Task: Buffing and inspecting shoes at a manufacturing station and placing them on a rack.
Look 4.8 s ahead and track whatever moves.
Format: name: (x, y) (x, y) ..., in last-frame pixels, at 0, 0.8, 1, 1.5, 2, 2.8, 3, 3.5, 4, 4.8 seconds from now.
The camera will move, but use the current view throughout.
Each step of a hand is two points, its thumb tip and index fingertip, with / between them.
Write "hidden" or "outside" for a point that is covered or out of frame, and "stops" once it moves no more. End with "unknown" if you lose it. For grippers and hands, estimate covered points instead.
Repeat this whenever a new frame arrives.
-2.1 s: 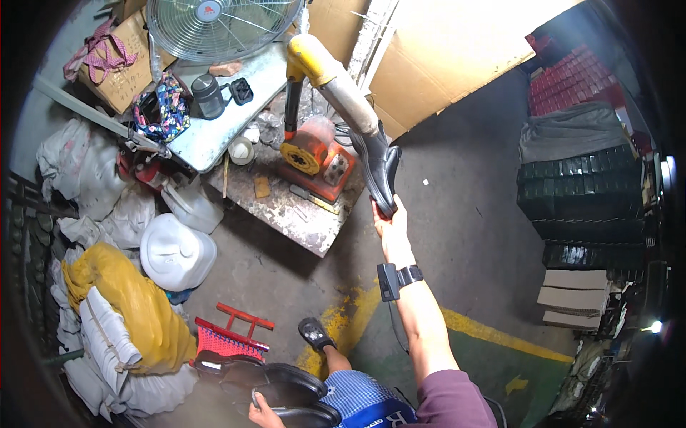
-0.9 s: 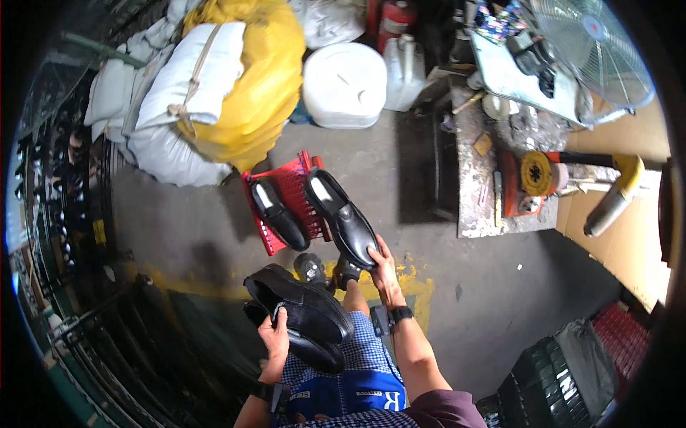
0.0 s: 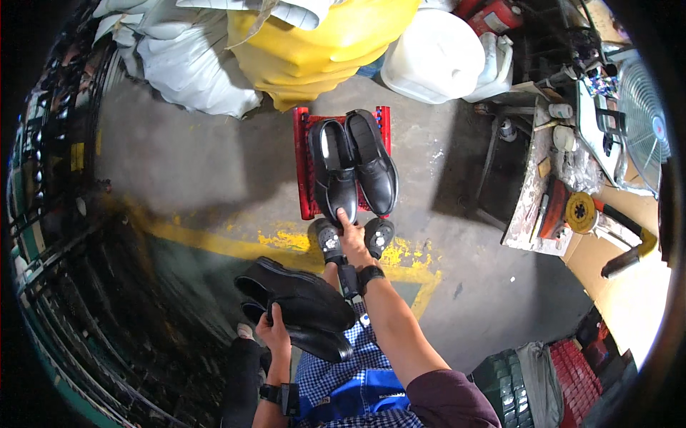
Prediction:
black leather slip-on shoe: (333, 171) (485, 286) (532, 303) (577, 303) (592, 284) (573, 267) (572, 271) (506, 288) (369, 259) (288, 167)
black leather slip-on shoe: (296, 294) (321, 290) (362, 299) (437, 318) (442, 307) (445, 303) (447, 304) (450, 302) (322, 301) (399, 239)
black leather slip-on shoe: (303, 335) (312, 338) (348, 344) (411, 360) (418, 351) (421, 347) (425, 345) (429, 345) (330, 351) (377, 296)
left hand: (276, 306)/(281, 321) (294, 296)/(295, 294) (339, 304)/(333, 300) (430, 319)/(414, 327) (436, 308)/(422, 317) (439, 302)/(425, 314) (444, 302)/(430, 308) (445, 303)/(431, 311) (292, 317)/(296, 317) (377, 248)/(369, 264)
right hand: (339, 214)/(345, 217) (469, 318)/(480, 309) (505, 327)/(515, 325) (557, 316)/(557, 323) (579, 295)/(578, 303) (561, 291)/(560, 284) (561, 294)/(559, 286) (503, 327)/(499, 320) (424, 289)/(422, 274) (427, 301)/(438, 260)

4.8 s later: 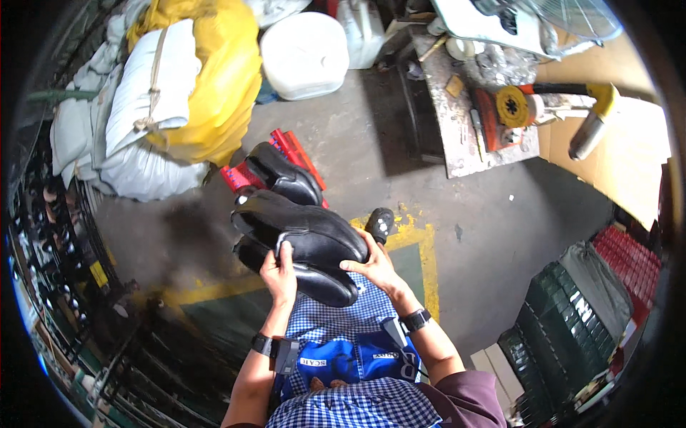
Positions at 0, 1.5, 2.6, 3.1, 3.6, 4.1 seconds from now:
black leather slip-on shoe: (300, 229) (556, 174) (531, 175) (480, 206) (411, 188) (368, 197)
black leather slip-on shoe: (303, 276) (430, 245) (431, 242) (428, 246) (402, 250) (377, 249)
left hand: (285, 243)/(289, 256) (425, 225)/(426, 218) (428, 214)/(428, 210) (451, 223)/(443, 199) (394, 203)/(387, 218) (355, 215)/(351, 233)
right hand: (341, 267)/(353, 228) (553, 189)/(557, 197) (533, 211)/(526, 203) (500, 242)/(506, 222) (469, 186)/(472, 179) (478, 153)/(482, 155)

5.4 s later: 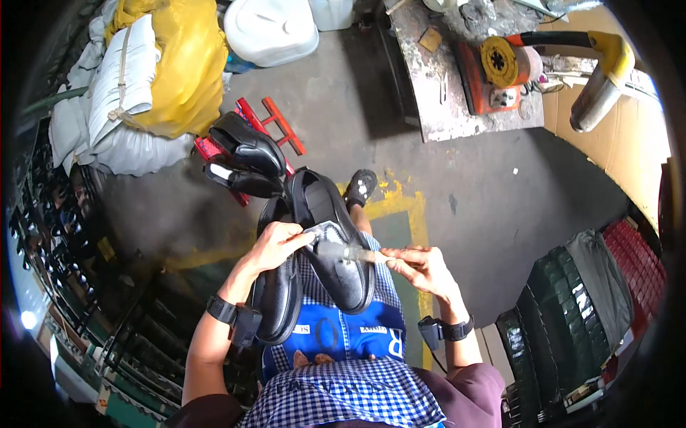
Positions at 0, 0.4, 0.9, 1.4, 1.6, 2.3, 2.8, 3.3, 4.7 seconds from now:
black leather slip-on shoe: (330, 238) (337, 269) (342, 273) (351, 271) (345, 252) (336, 145) (378, 125) (368, 179) (365, 183)
black leather slip-on shoe: (277, 274) (279, 291) (283, 293) (293, 289) (294, 282) (346, 206) (440, 197) (549, 160) (539, 147)
small brush with pale handle: (355, 254) (374, 306) (390, 290) (395, 288) (421, 218) (464, 98) stops
left hand: (312, 236)/(292, 245) (324, 268)/(301, 273) (325, 271)/(303, 276) (336, 268)/(313, 273) (328, 251)/(309, 260) (311, 157)/(311, 178) (340, 124)/(341, 143) (348, 173)/(339, 193) (344, 180)/(334, 201)
right hand: (399, 270)/(394, 259) (400, 298)/(392, 290) (409, 292)/(402, 285) (401, 289)/(393, 279) (435, 244)/(433, 232) (426, 164)/(425, 159) (447, 233)/(468, 218) (538, 185)/(555, 197) (534, 189)/(527, 177)

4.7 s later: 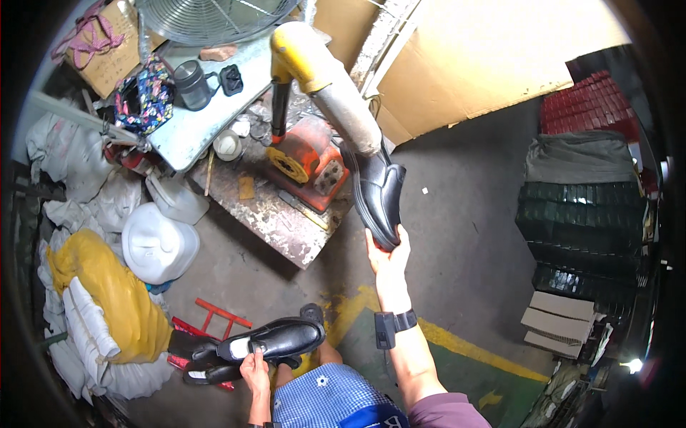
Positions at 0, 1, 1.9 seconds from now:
black leather slip-on shoe: (193, 347) (193, 347) (204, 326)
black leather slip-on shoe: (212, 373) (212, 373) (222, 344)
black leather slip-on shoe: (272, 340) (231, 381) outside
black leather slip-on shoe: (376, 189) (274, 397) outside
left hand: (255, 349)/(260, 366) (243, 396)/(251, 398) outside
right hand: (402, 227)/(391, 222) (299, 389)/(295, 372) (214, 349)/(210, 339)

